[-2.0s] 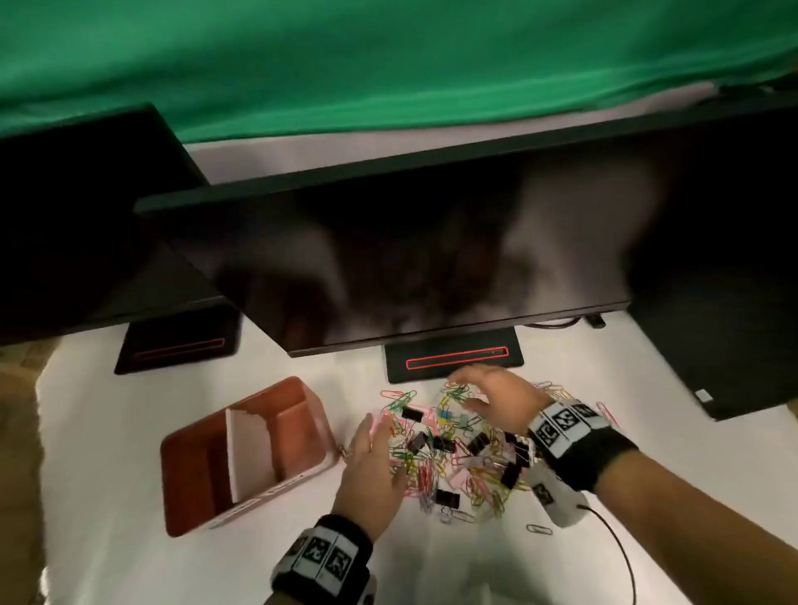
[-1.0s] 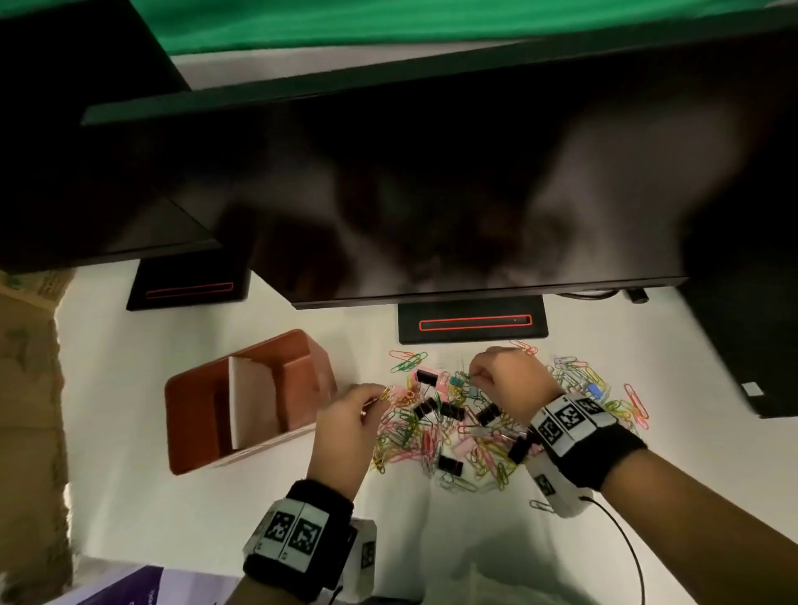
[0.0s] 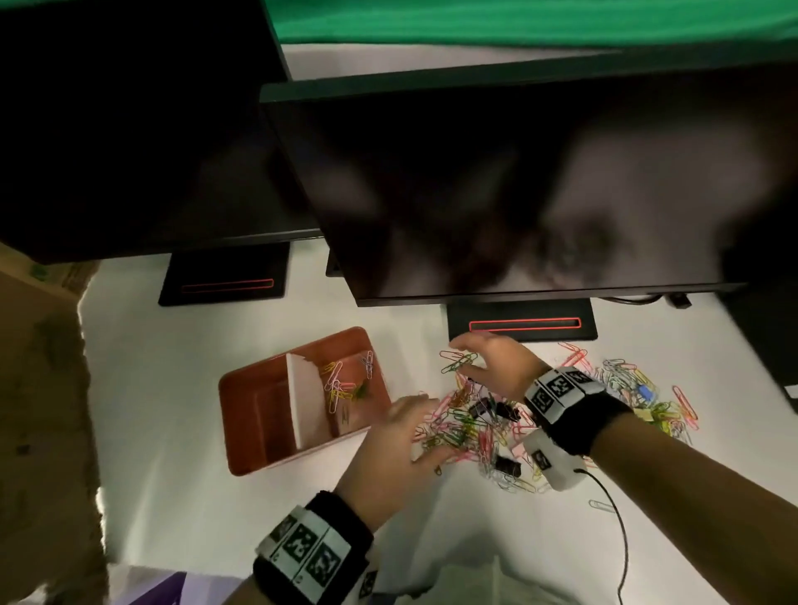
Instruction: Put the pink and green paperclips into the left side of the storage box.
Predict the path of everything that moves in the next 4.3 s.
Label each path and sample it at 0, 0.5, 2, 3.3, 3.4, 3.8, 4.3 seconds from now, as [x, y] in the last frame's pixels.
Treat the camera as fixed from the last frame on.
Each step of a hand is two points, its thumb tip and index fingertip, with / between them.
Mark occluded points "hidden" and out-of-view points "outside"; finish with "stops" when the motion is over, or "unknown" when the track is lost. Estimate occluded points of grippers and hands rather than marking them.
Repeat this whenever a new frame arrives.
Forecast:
bunch of pink paperclips: hidden hidden hidden [453, 419] [452, 420] [460, 415] [342, 372]
left hand: [453, 445]/[444, 396] [452, 438]/[446, 411] [413, 418]/[412, 381] [454, 427]/[453, 422] [453, 426]/[453, 422] [457, 419]/[459, 418] [340, 387]/[338, 385]
right hand: [460, 367]/[449, 343] [464, 392]/[451, 383] [473, 334]/[459, 328] [476, 397]/[465, 395] [475, 397]/[470, 398] [476, 389]/[470, 391] [363, 368]/[358, 361]

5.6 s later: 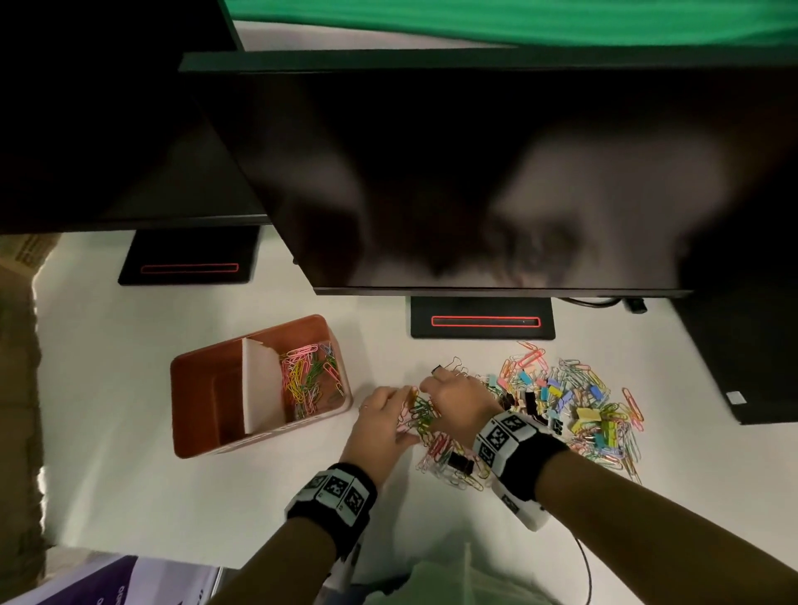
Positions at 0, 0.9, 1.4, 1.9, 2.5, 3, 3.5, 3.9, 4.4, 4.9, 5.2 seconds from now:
bunch of pink and green paperclips: hidden [422, 407] [307, 355] hidden hidden hidden hidden hidden hidden hidden hidden
pink paperclip: hidden hidden hidden hidden [401, 420] [406, 423] [419, 414] [414, 406] [408, 382] [276, 366] hidden
green paperclips: hidden hidden hidden hidden hidden hidden hidden hidden [448, 411] [285, 371] hidden
left hand: [420, 435]/[412, 386] [405, 406]/[410, 406] [293, 375]/[292, 369] [371, 422]/[375, 399] [393, 431]/[397, 414] [396, 423]/[402, 425] [420, 417]/[424, 407] [409, 403]/[411, 405] [401, 385]/[406, 385] [273, 375]/[272, 365] [340, 392]/[343, 367]
right hand: [430, 422]/[424, 389] [438, 393]/[432, 387] [324, 358]/[321, 344] [399, 419]/[393, 413] [442, 419]/[426, 381] [440, 406]/[430, 398] [435, 416]/[426, 397] [439, 409]/[435, 409] [453, 405]/[444, 406] [294, 366]/[288, 358] [374, 371]/[370, 365]

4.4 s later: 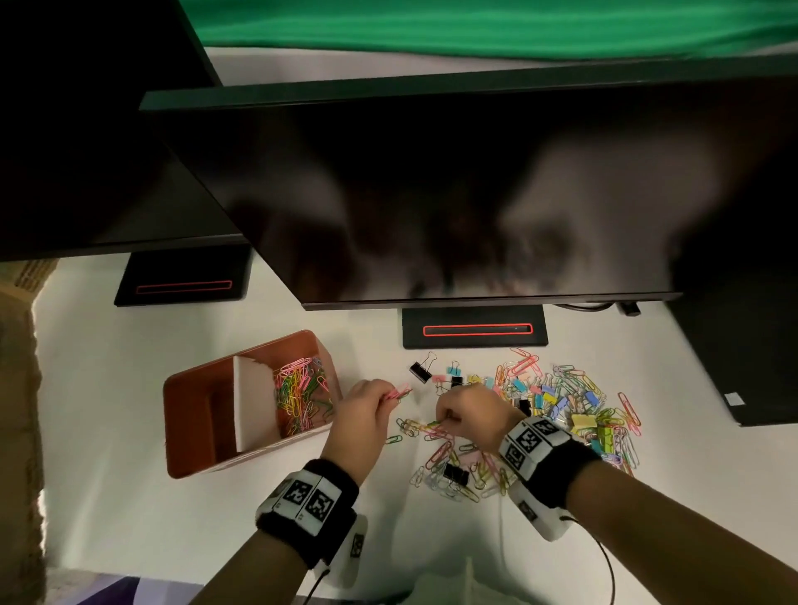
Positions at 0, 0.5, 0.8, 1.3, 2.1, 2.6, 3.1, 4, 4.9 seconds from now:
pink paperclip: [399, 394] [267, 383] hidden hidden hidden hidden hidden hidden hidden
green paperclips: [440, 422] [273, 388] hidden hidden hidden hidden hidden hidden hidden
yellow-green paperclip: hidden hidden hidden hidden [415, 424] [418, 412] [424, 409] hidden [328, 386]
pink paperclip: hidden hidden hidden hidden hidden hidden [448, 422] [446, 425] [361, 384]
left hand: [392, 398]/[396, 397] [263, 392]/[262, 382] [328, 407]/[330, 382] [413, 431]/[421, 424] [402, 428]/[414, 408] [401, 414]/[404, 414] [417, 409]/[418, 397] [419, 483]/[427, 464] [321, 402]/[322, 397]
right hand: [445, 416]/[437, 417] [282, 383]/[277, 375] [363, 385]/[359, 379] [432, 429]/[426, 419] [442, 444]/[435, 447] [452, 431]/[444, 429] [449, 421]/[444, 412] [454, 425]/[449, 417] [362, 390]/[359, 381]

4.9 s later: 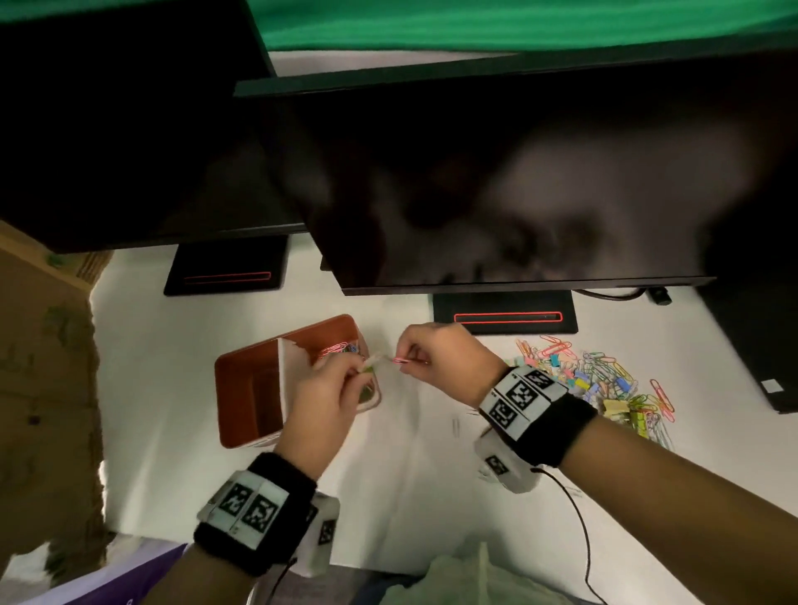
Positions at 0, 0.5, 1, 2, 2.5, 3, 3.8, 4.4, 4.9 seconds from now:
left hand: [364, 376]/[365, 372] [364, 361]/[368, 342] [544, 361]/[542, 343] [512, 379]/[511, 371] [502, 375]/[511, 377] [590, 365]/[607, 337] [570, 362]/[574, 346] [546, 371]/[543, 368] [363, 346]/[361, 351]
right hand: [402, 366]/[399, 358] [393, 361]/[393, 346] [575, 350]/[558, 342] [544, 380]/[531, 369] [548, 378]/[538, 376] [622, 369]/[615, 350] [607, 363]/[592, 360] [603, 358]/[591, 353] [404, 340]/[396, 335]

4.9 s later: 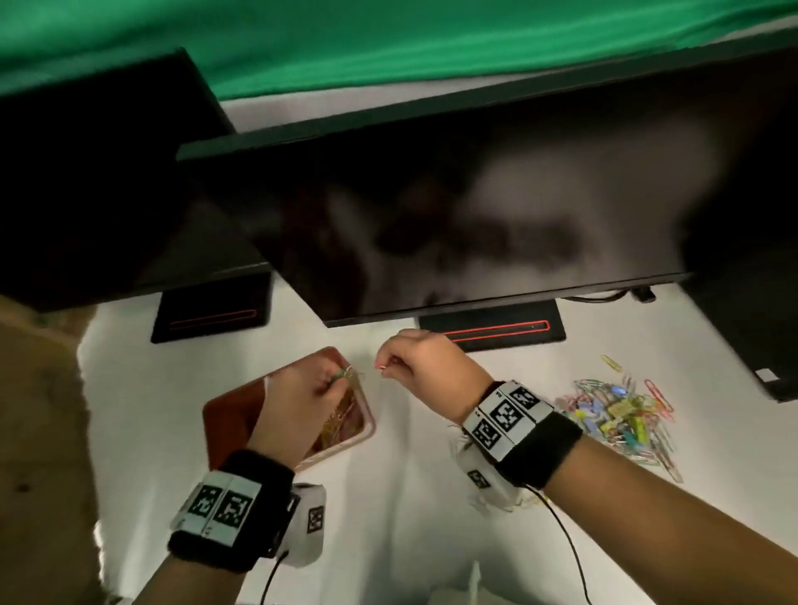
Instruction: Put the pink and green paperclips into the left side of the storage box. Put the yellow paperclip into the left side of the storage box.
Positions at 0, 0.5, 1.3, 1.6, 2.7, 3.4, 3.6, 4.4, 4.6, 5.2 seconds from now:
yellow paperclip: hidden hidden hidden hidden hidden hidden [503, 415] [517, 404] [517, 398] [343, 388]
left hand: [347, 380]/[344, 387] [349, 407]/[360, 382] [460, 413]/[461, 406] [469, 438]/[472, 423] [469, 438]/[464, 438] [477, 437]/[473, 436] [472, 431]/[467, 431] [499, 418]/[495, 416] [496, 415]/[490, 413] [322, 396]/[313, 395]
right hand: [386, 370]/[379, 366] [382, 401]/[374, 384] [556, 384]/[544, 379] [516, 399]/[503, 384] [522, 413]/[516, 411] [504, 428]/[499, 419] [511, 415]/[502, 411] [524, 404]/[516, 400] [524, 396]/[517, 395] [350, 391]/[341, 386]

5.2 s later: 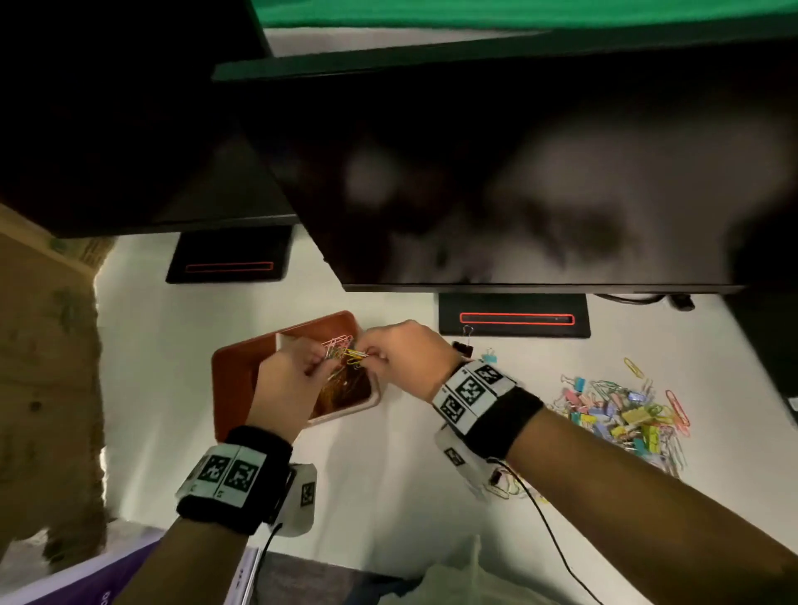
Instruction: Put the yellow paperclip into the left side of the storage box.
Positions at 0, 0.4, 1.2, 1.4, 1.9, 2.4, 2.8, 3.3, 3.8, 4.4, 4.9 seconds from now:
black binder clip: hidden hidden [479, 414] [442, 391] [429, 396] stops
black binder clip: hidden hidden [526, 397] [528, 370] [534, 352] stops
bunch of pink and white paperclips: hidden hidden hidden hidden hidden hidden hidden [496, 436] [498, 434] [346, 350] hidden
left hand: [333, 360]/[324, 357] [359, 380]/[375, 362] [480, 417]/[481, 409] [445, 405]/[446, 383] [452, 422]/[453, 419] [483, 450]/[477, 432] [474, 431]/[476, 434] [469, 489]/[475, 474] [472, 456]/[467, 450] [329, 364]/[321, 374] [409, 400]/[417, 384]
right hand: [363, 358]/[353, 352] [414, 397]/[408, 382] [535, 398]/[524, 390] [529, 380]/[521, 355] [509, 411]/[496, 408] [525, 416]/[511, 404] [516, 427]/[511, 421] [513, 427]/[504, 422] [513, 432]/[503, 427] [367, 351]/[361, 348] [450, 396]/[447, 383]

